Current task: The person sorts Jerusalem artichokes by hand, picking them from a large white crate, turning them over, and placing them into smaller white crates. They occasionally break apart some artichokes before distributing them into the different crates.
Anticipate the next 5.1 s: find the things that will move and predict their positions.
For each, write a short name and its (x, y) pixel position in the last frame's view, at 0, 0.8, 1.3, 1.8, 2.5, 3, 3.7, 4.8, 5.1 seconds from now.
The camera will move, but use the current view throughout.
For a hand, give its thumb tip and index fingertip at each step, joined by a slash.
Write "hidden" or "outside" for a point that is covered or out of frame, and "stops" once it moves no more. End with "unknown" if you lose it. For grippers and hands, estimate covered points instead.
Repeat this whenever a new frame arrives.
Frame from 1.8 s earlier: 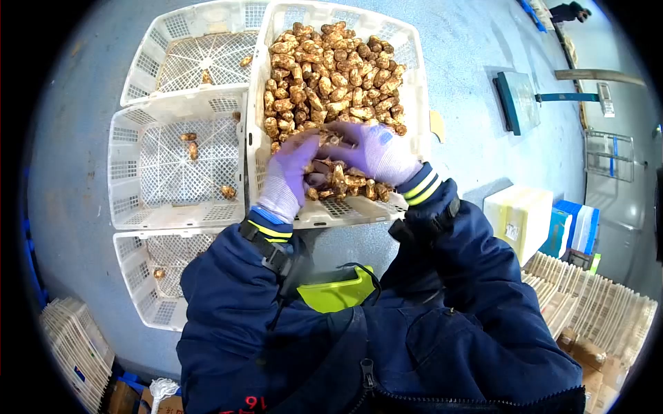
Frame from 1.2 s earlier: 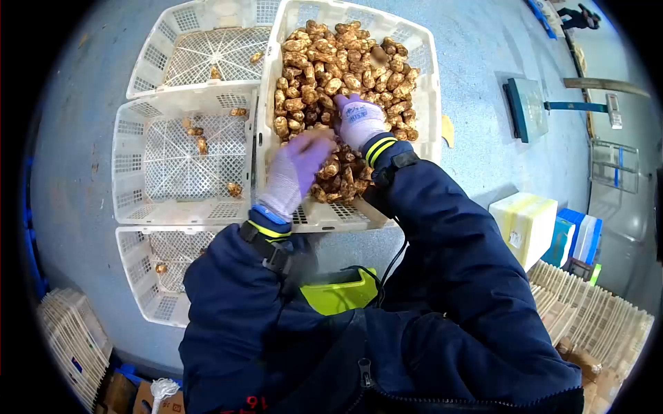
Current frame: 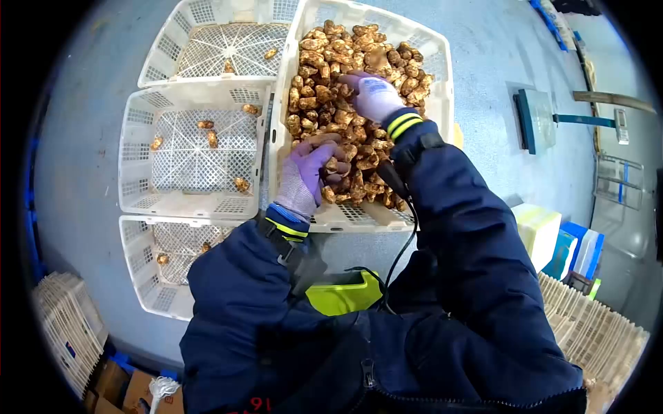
small mottled Jerusalem artichoke: (330, 165) (332, 186) (335, 199) (322, 184) (323, 177) (311, 168) (314, 172) hidden hidden
pale round Jerusalem artichoke: hidden (355, 153) (352, 189) (328, 166) (337, 161) (318, 150) (325, 157) hidden hidden
left hand: (330, 144)/(337, 137) (349, 143)/(350, 142) (358, 169)/(355, 172) (320, 136)/(329, 153) (334, 147)/(347, 146) (309, 134)/(318, 123) (315, 131)/(333, 124) (338, 147)/(347, 146) (331, 148)/(334, 144)
right hand: (354, 95)/(343, 76) (361, 130)/(351, 120) (322, 116)/(322, 98) (304, 107)/(312, 87) (305, 126)/(303, 112) (346, 105)/(348, 97) (394, 142)/(385, 128) (365, 141)/(365, 137) (361, 142)/(352, 126)

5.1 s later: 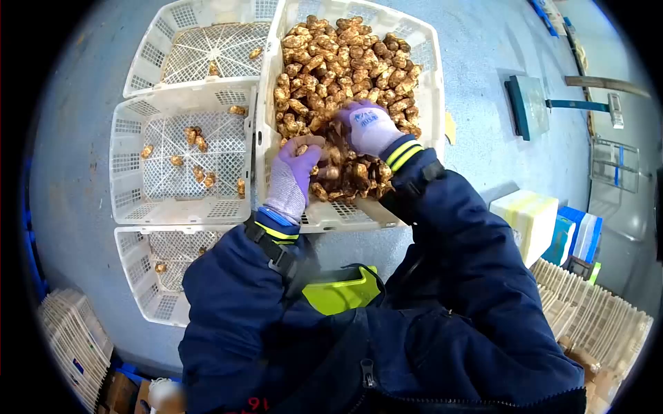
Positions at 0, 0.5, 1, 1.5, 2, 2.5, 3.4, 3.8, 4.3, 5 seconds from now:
stubby tan Jerusalem artichoke: hidden hidden hidden hidden hidden hidden (302, 159) (341, 175) (353, 160) (364, 168)
oblong brown Jerusalem artichoke: hidden hidden hidden hidden hidden hidden (337, 96) (367, 122) (382, 148) (388, 162)
left hand: (319, 146)/(322, 142) (327, 151)/(329, 146) (318, 140)/(322, 128) (324, 143)/(324, 135) (327, 147)/(330, 158) (327, 141)/(323, 138) (291, 127)/(311, 130) (354, 146)/(358, 132) (374, 167)/(375, 125) (396, 184)/(399, 152)
right hand: (351, 137)/(340, 121) (328, 102)/(317, 79) (362, 116)/(355, 98) (331, 68)/(324, 43) (358, 140)/(346, 129) (318, 73)/(312, 53) (352, 88)/(343, 89) (377, 131)/(359, 107) (394, 163)/(392, 136) (390, 193)/(378, 179)

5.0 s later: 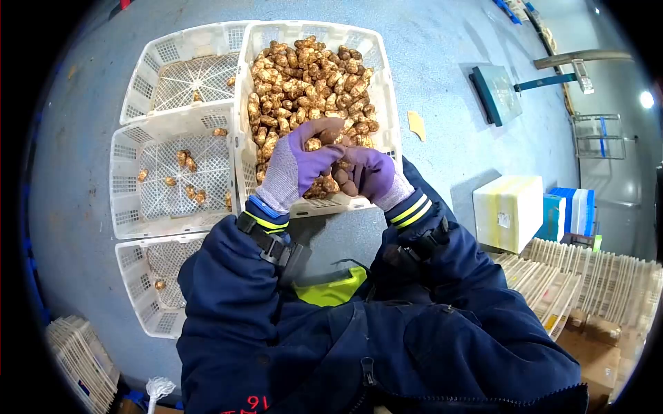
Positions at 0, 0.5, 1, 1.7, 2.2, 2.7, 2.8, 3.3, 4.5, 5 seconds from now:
stubby tan Jerusalem artichoke: (313, 144) (145, 165) hidden hidden hidden hidden hidden hidden hidden hidden
oblong brown Jerusalem artichoke: (331, 137) (189, 157) hidden hidden hidden hidden hidden hidden hidden hidden
slender brown Jerusalem artichoke: hidden hidden hidden (358, 163) (331, 148) (211, 84) (203, 92) stops
ridged oval Jerusalem artichoke: hidden hidden hidden (332, 187) (286, 158) (250, 135) (282, 143) (164, 75) (169, 84) (169, 84)
rounded tan Jerusalem artichoke: hidden hidden hidden hidden hidden hidden hidden (337, 149) (343, 140) (188, 140)
left hand: (339, 151)/(341, 128) (185, 163)/(183, 123) (160, 262)/(152, 245) (363, 169)/(372, 164) (326, 154)/(329, 139) (229, 97)/(266, 94) (252, 106)/(297, 100) (311, 128)/(331, 116) (349, 156)/(356, 134) (207, 129)/(178, 118)
right hand: (342, 165)/(330, 156) (424, 182)/(411, 173) (329, 190)/(337, 181) (381, 179)/(369, 145) (387, 168)/(380, 145) (368, 157)/(359, 139) (353, 156)/(347, 134) (357, 151)/(339, 142) (354, 173)/(342, 180) (390, 146)/(384, 137)

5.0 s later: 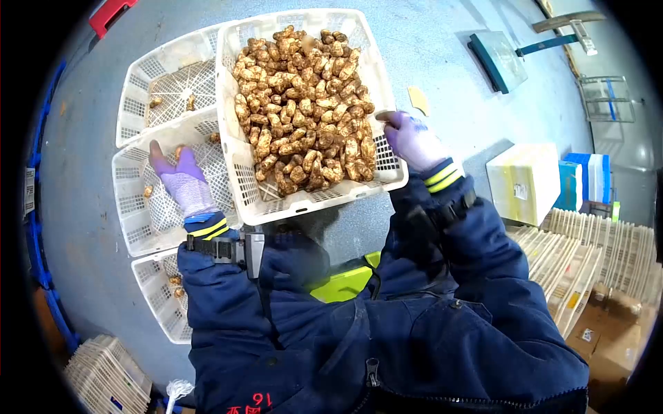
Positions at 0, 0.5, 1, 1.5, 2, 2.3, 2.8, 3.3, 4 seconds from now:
rounded tan Jerusalem artichoke: (179, 153) (152, 185) stops
small golden Jerusalem artichoke: hidden hidden (284, 153) (278, 161) (225, 153) (249, 158) hidden hidden hidden
left hand: (190, 143)/(162, 137) (304, 144)/(309, 137) (279, 130)/(293, 142) (275, 132)/(283, 129) (213, 133)/(222, 123) (238, 128)/(243, 122) (186, 146)/(179, 139) (238, 127)/(245, 120) (215, 137)/(214, 119)
right hand: (384, 128)/(378, 119) (336, 121)/(339, 109) (307, 112)/(307, 101) (317, 114)/(312, 109) (319, 121)/(315, 111) (291, 126)/(301, 117) (324, 122)/(324, 115) (330, 138)/(325, 130) (283, 139)/(292, 131)

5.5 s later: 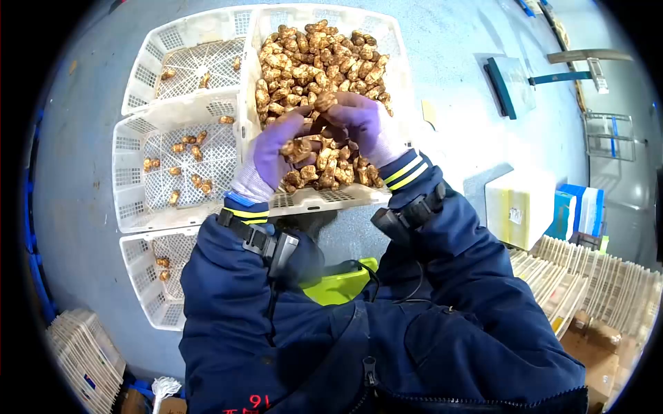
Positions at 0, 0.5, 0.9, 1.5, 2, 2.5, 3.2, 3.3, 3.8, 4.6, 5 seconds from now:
knobbly brown Jerusalem artichoke: (295, 150) (250, 141) (193, 150) hidden hidden hidden hidden hidden hidden hidden hidden
round brown Jerusalem artichoke: (325, 101) (239, 111) (179, 146) hidden hidden hidden hidden hidden hidden hidden hidden
pale oblong Jerusalem artichoke: hidden hidden hidden hidden (256, 133) (226, 111) (233, 140) (240, 141) (246, 142) (218, 141) (213, 142)
plump mottled Jerusalem artichoke: hidden hidden hidden hidden hidden hidden hidden hidden (263, 112) (222, 119) (219, 119)
left hand: (296, 127)/(306, 112) (253, 124)/(253, 113) (169, 129)/(160, 130) (235, 103)/(243, 97) (251, 111)/(257, 98) (215, 111)/(219, 100) (235, 122)/(231, 99) (244, 123)/(242, 99) (251, 122)/(251, 101) (205, 112)/(215, 97) (198, 116)/(208, 101)
right hand: (330, 115)/(325, 108) (375, 98)/(374, 90) (364, 85)/(361, 74) (329, 96)/(325, 85) (319, 92)/(315, 82) (332, 147)/(312, 134) (291, 107)/(291, 89) (297, 114)/(298, 101) (299, 78)/(294, 68) (302, 139)/(281, 123) (332, 120)/(330, 109)

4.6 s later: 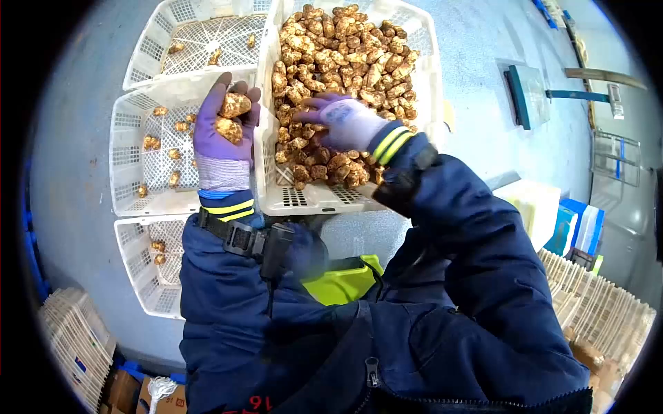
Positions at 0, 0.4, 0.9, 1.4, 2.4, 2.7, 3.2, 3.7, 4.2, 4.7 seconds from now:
pale oblong Jerusalem artichoke: (229, 129) (223, 131) (228, 131) (241, 133) (242, 133) (240, 134) (245, 131) (260, 132) (276, 133) (289, 141)
plump mottled Jerusalem artichoke: (235, 105) (232, 104) (240, 110) (254, 115) (258, 117) (255, 118) (263, 115) (281, 119) (300, 123) (317, 135)
tapered tan Jerusalem artichoke: hidden hidden hidden (284, 126) (254, 96) (252, 96) (257, 94) (270, 97) (284, 100) (303, 104)
left hand: (216, 95)/(229, 78) (208, 99)/(220, 82) (222, 101)/(227, 85) (252, 112)/(252, 91) (260, 107)/(258, 80) (264, 109)/(254, 81) (241, 101)/(248, 79) (337, 129)/(327, 111) (272, 91)/(304, 85) (254, 82)/(318, 85)
right hand: (321, 133)/(300, 112) (355, 114)/(353, 101) (324, 122)/(316, 114) (302, 153)/(292, 141) (359, 106)/(350, 90) (356, 104)/(345, 89) (335, 92)/(332, 85) (411, 72)/(406, 63) (371, 99)/(369, 87) (357, 86)/(345, 80)

